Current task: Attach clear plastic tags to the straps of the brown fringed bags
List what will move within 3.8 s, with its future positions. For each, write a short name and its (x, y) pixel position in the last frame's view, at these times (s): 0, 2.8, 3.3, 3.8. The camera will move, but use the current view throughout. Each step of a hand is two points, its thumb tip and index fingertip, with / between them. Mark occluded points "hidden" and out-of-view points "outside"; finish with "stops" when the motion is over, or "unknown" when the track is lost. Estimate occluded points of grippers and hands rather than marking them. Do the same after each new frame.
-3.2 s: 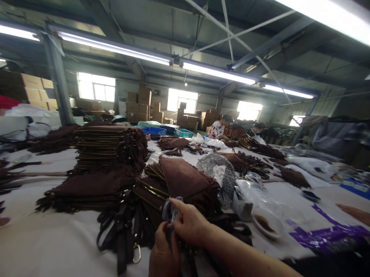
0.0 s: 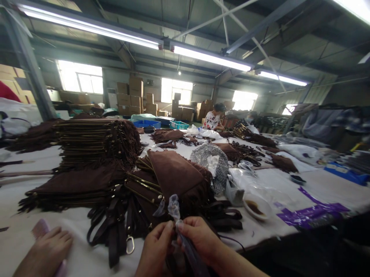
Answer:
brown bag with strap: hidden (208, 187) (180, 176) (180, 176)
left hand: (172, 221)/(176, 226) (211, 149)/(205, 151) (211, 132)/(207, 131) (189, 205)/(183, 199)

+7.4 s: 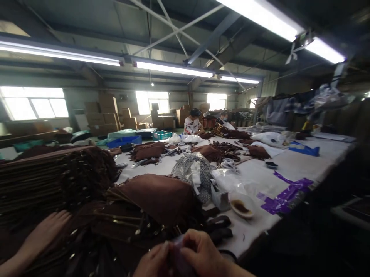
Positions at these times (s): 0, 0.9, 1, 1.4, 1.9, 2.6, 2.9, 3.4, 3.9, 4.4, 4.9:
translucent plastic strip: (180, 255) (180, 268) (180, 271) (179, 276) (178, 274) (177, 275) (178, 274) (178, 276) (177, 274) (177, 275) (166, 265)
left hand: (172, 243)/(175, 247) (170, 235)/(175, 241) (172, 235)/(177, 244) (173, 233)/(178, 240) (171, 236)/(173, 247) (169, 237)/(173, 244) (169, 237)/(172, 237) (168, 237)/(172, 241) (169, 236)/(173, 240) (165, 238)/(170, 237) (161, 255)/(164, 257)
right hand: (185, 250)/(183, 251) (185, 264)/(187, 272) (186, 266)/(188, 273) (185, 274)/outside (183, 276)/outside (183, 275)/outside (184, 276)/outside outside (184, 276)/outside (176, 263)/(179, 269) (168, 249)/(169, 256)

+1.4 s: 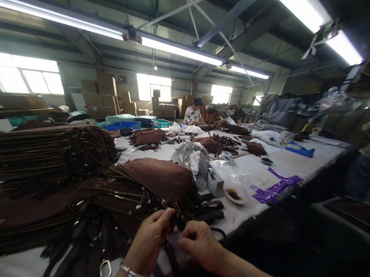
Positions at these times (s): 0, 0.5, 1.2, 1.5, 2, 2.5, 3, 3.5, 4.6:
translucent plastic strip: (176, 243) (175, 241) (175, 242) (175, 241) (174, 243) (174, 242) (174, 242) (165, 234) (155, 207)
left hand: (173, 208)/(177, 214) (171, 211)/(172, 220) (169, 211)/(172, 218) (169, 211)/(171, 212) (169, 211)/(171, 215) (170, 210)/(172, 214) (165, 212)/(169, 213) (161, 226)/(162, 228) (161, 206)/(160, 212)
right hand: (182, 242)/(182, 246) (180, 243)/(179, 248) (180, 243)/(178, 248) (181, 244)/(179, 249) (180, 244)/(179, 249) (180, 244)/(178, 248) (174, 233)/(176, 238) (167, 222)/(167, 227) (163, 211)/(159, 211)

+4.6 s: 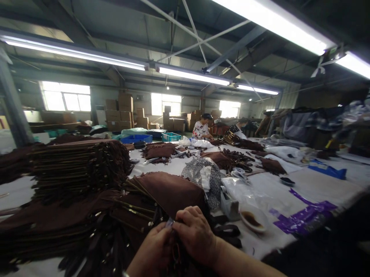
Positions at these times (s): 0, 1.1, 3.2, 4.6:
translucent plastic strip: (170, 225) (171, 232) (174, 233) (172, 246)
left hand: (176, 224)/(174, 231) (171, 229)/(170, 243) (177, 231)/(178, 241) (174, 242)/(177, 251)
right hand: (177, 230)/(174, 229) (175, 236)/(178, 235) (214, 231)/(211, 236) (177, 247)/(173, 250)

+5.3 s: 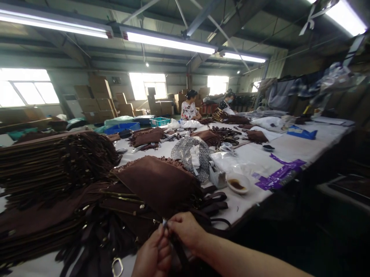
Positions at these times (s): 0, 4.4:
brown bag with strap: (157, 181) (151, 170)
translucent plastic strip: (165, 225) (147, 199)
right hand: (169, 224)/(165, 232) (201, 176)/(201, 175)

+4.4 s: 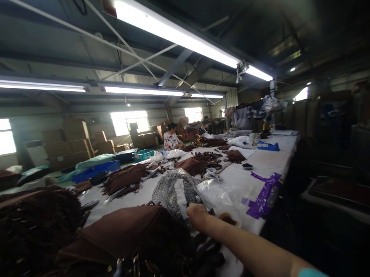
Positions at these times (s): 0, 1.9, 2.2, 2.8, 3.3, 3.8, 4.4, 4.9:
brown bag with strap: (124, 233) hidden (132, 237) (134, 237) (133, 237) (133, 233) (131, 230) (128, 232)
translucent plastic strip: hidden outside outside outside outside outside outside (140, 276)
right hand: (188, 222)/(188, 221) outside outside outside outside outside (144, 258)/outside (139, 259)/(138, 273)

